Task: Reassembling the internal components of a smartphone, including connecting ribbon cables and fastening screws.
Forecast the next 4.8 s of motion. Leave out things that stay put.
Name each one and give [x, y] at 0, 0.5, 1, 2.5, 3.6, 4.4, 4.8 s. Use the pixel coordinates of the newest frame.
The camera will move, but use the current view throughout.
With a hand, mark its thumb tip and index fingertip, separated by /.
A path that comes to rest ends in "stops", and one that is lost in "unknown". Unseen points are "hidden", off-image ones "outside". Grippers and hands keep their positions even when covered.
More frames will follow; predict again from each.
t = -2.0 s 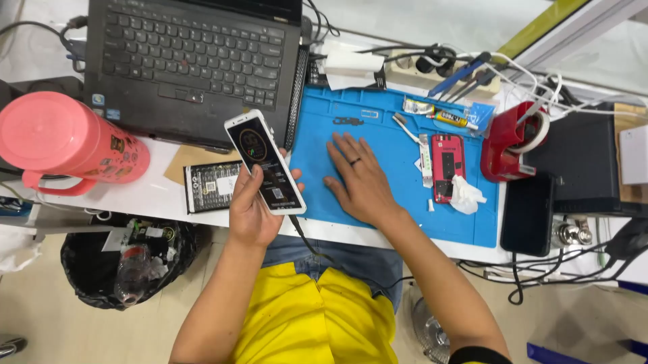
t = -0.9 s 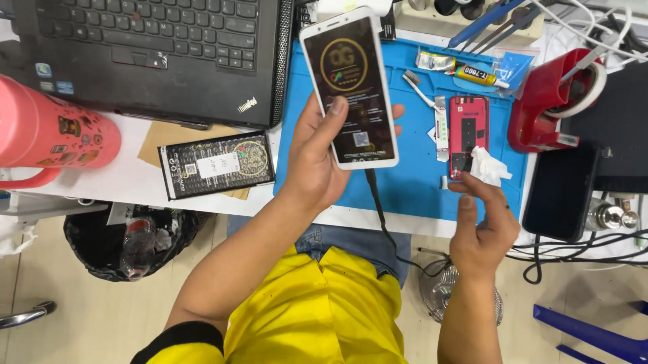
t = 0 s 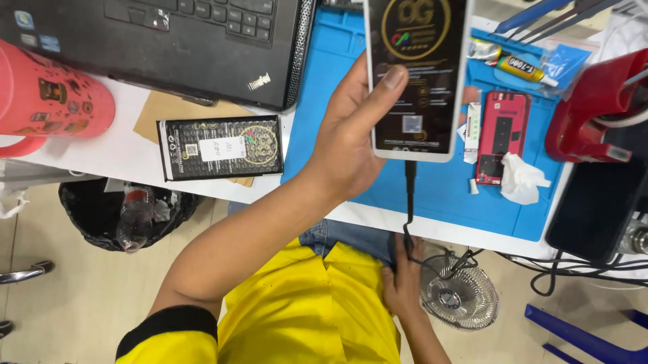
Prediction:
white smartphone with open back: [416, 63] [443, 20] [342, 120] [338, 128] [378, 117] [375, 134] [376, 137]
left hand: [400, 73]/[421, 41] [413, 41]/[435, 3] [335, 126]/[348, 103] [335, 131]/[341, 103] [368, 79]/[374, 94] [377, 99]/[381, 107] [379, 102]/[384, 109]
right hand: [386, 265]/[397, 234] [407, 247]/[410, 234] [435, 269]/[430, 263] [388, 113]/[379, 108] [399, 150]/[409, 141] [408, 133]/[399, 129] [407, 134]/[401, 135]

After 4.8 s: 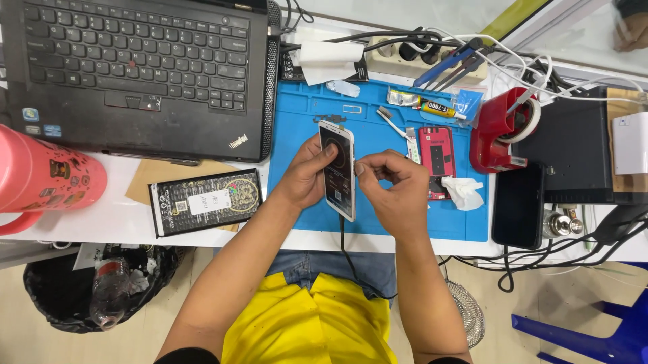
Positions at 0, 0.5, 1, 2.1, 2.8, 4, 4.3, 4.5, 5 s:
white smartphone with open back: [338, 171] [338, 171] [337, 154] [354, 143] [349, 161] [352, 165] stops
left hand: [336, 144]/[340, 149] [335, 146]/[340, 151] [333, 130]/[342, 123] [339, 140]/[346, 113] [352, 165]/[363, 152] [357, 168]/[373, 161] [357, 169]/[373, 165] [357, 171]/[375, 159] [361, 173]/[376, 159]
right hand: [361, 165]/[357, 166] [359, 167]/[356, 167] [354, 179]/[356, 166] [368, 163]/[367, 156] [340, 149]/[371, 92] [343, 154]/[364, 98] [346, 156]/[367, 99] [356, 156]/[368, 104] [358, 149]/[365, 108]

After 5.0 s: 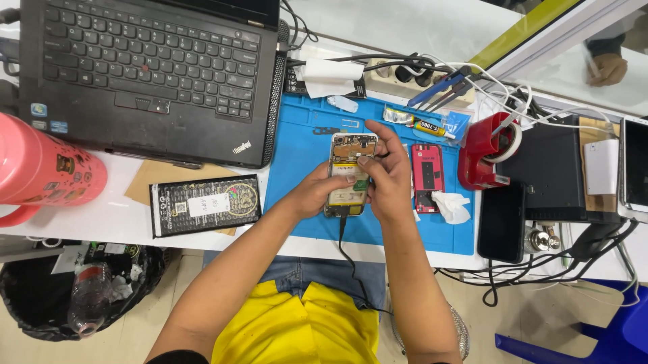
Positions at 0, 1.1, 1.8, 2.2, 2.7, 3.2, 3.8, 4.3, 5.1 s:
white smartphone with open back: [350, 174] [335, 158] stops
left hand: [359, 181]/[373, 169] [345, 155]/[359, 140] stops
right hand: [357, 158]/[364, 120] [371, 172]/[365, 170] [377, 175]/[380, 160] [375, 177]/[377, 161] [372, 175]/[373, 161] [370, 177]/[370, 167] [368, 178]/[369, 166] stops

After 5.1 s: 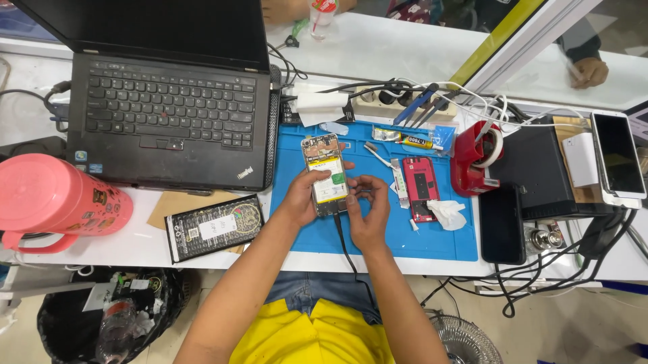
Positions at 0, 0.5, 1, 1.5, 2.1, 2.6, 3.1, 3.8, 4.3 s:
right hand: [355, 193]/[361, 178] [356, 194]/[363, 179] [355, 193]/[363, 177] [352, 193]/[362, 178] [351, 194]/[362, 178] [349, 196]/[360, 180] stops

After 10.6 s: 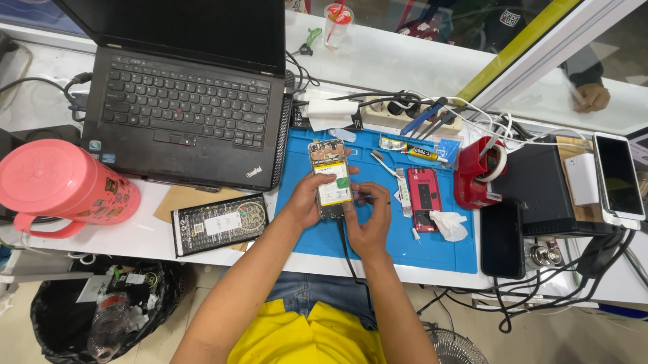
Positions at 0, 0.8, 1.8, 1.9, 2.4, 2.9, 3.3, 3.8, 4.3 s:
right hand: [351, 199]/[361, 188] [355, 200]/[364, 188] [356, 198]/[365, 187] [354, 199]/[360, 189] [356, 200]/[364, 190] [360, 200]/[368, 189] [357, 199]/[361, 190] [310, 227]/[322, 202] [322, 221]/[320, 190]

